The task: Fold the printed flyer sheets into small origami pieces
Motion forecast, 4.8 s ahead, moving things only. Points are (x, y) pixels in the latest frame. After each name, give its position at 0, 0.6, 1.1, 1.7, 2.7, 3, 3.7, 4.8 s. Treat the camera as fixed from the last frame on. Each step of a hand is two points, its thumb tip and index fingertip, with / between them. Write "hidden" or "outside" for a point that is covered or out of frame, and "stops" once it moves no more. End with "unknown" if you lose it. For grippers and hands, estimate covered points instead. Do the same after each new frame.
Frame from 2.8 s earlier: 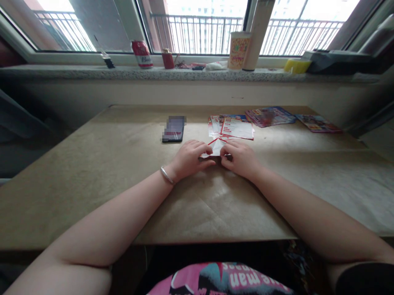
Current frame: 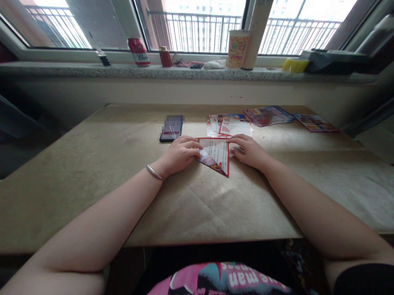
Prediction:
red-bordered square flyer sheet: (215, 154) (213, 152) (212, 151) (216, 148) (226, 151) (227, 151) (222, 153) (221, 154)
left hand: (194, 153)/(200, 158) (202, 156)/(204, 148) (207, 160)/(210, 156) (204, 161)/(208, 156) (206, 164)/(216, 150) (206, 164)/(217, 154) (213, 172)/(223, 158) (211, 165)/(221, 157)
right hand: (234, 151)/(225, 144) (231, 153)/(229, 153) (228, 156)/(225, 156) (232, 158)/(222, 150) (230, 149)/(233, 154) (231, 151)/(234, 153) (223, 154)/(227, 156) (222, 152)/(226, 154)

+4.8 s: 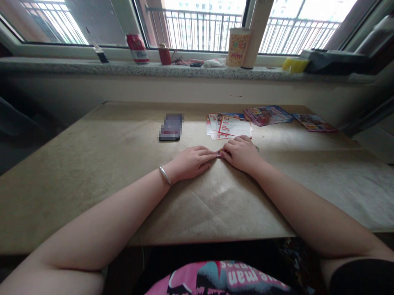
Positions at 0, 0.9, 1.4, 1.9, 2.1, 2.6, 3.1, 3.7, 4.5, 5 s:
red-bordered square flyer sheet: (220, 153) (220, 153) (219, 154) (219, 154) (219, 153) (218, 156) (217, 156) (216, 155) (216, 146) (216, 145)
left hand: (211, 165)/(221, 157) (211, 163)/(215, 159) (212, 163)/(215, 159) (206, 159)/(208, 160) (206, 160)/(209, 159) (206, 161)/(217, 160) (209, 162)/(214, 163) (206, 161)/(211, 163) (209, 163)/(211, 166) (212, 163)/(217, 164)

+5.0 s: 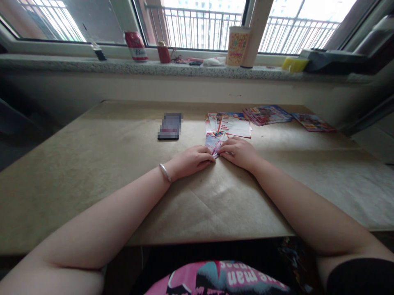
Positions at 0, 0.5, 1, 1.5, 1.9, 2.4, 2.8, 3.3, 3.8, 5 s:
red-bordered square flyer sheet: (215, 144) (216, 145) (218, 145) (219, 146) (219, 146) (219, 145) (216, 147) (214, 147) (217, 147) (223, 146)
left hand: (212, 162)/(216, 164) (210, 163)/(218, 157) (209, 164)/(217, 156) (209, 164)/(217, 156) (209, 164)/(217, 156) (210, 162)/(217, 158) (209, 163)/(213, 161) (211, 158)/(207, 158) (206, 154)/(203, 156) (205, 153)/(202, 155)
right hand: (220, 154)/(218, 154) (221, 155)/(217, 155) (217, 163)/(210, 164) (228, 154)/(221, 155) (236, 149)/(229, 148) (236, 148)/(233, 147) (226, 152)/(221, 152) (213, 157)/(214, 158) (222, 151)/(222, 153) (232, 145)/(231, 146)

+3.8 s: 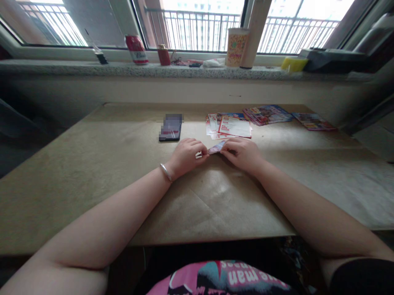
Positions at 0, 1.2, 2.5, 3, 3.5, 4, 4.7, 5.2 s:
red-bordered square flyer sheet: (217, 147) (223, 146) (218, 145) (219, 144) (217, 150) (214, 158) stops
left hand: (207, 155)/(204, 156) (206, 153)/(202, 155) (203, 153)/(202, 156) (199, 154)/(198, 157) (203, 161)/(205, 165) (206, 164)/(210, 148) (208, 166)/(210, 142) (206, 161)/(204, 136)
right hand: (222, 151)/(223, 154) (232, 145)/(231, 147) (228, 150)/(226, 151) (238, 145)/(235, 145) (236, 147)/(234, 147) (232, 151)/(228, 153) (226, 148)/(223, 150) (226, 159)/(226, 156)

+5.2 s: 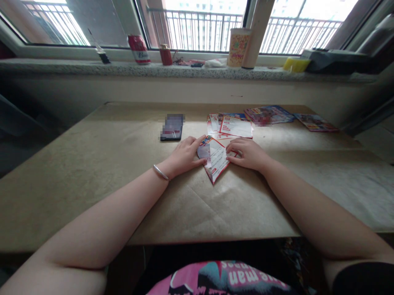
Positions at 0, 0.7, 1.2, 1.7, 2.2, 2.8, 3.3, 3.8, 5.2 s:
left hand: (207, 161)/(206, 136) (203, 148)/(205, 148) (206, 152)/(201, 164) (207, 167)/(213, 157) (206, 161)/(211, 149) (202, 157)/(204, 150) (205, 164)/(208, 147) (207, 165)/(208, 146) (207, 161)/(205, 148)
right hand: (227, 159)/(227, 156) (226, 158)/(222, 147) (227, 155)/(225, 142) (223, 172)/(219, 148) (228, 182)/(218, 149) (227, 169)/(222, 147) (228, 157)/(235, 151) (236, 151)/(234, 152) (225, 161)/(222, 144)

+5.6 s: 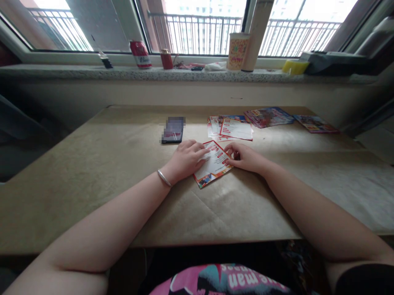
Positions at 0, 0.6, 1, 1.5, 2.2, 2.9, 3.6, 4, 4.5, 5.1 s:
red-bordered square flyer sheet: (213, 163) (215, 160) (214, 158) (215, 153) (213, 150) (210, 146) (211, 147) (211, 147) stops
left hand: (206, 160)/(210, 155) (209, 167)/(217, 157) (209, 167)/(213, 160) (209, 165)/(214, 161) (212, 174)/(213, 163) (204, 159)/(207, 160) (201, 154)/(201, 154) (201, 154)/(202, 154) (199, 152)/(196, 153) (198, 150)/(196, 147)
right hand: (226, 162)/(223, 153) (228, 153)/(226, 154) (229, 154)/(227, 154) (232, 154)/(232, 150) (231, 154)/(227, 153) (227, 162)/(222, 159) (227, 160)/(223, 160) (226, 159)/(223, 159) (223, 160)/(214, 157) (221, 156)/(214, 157)

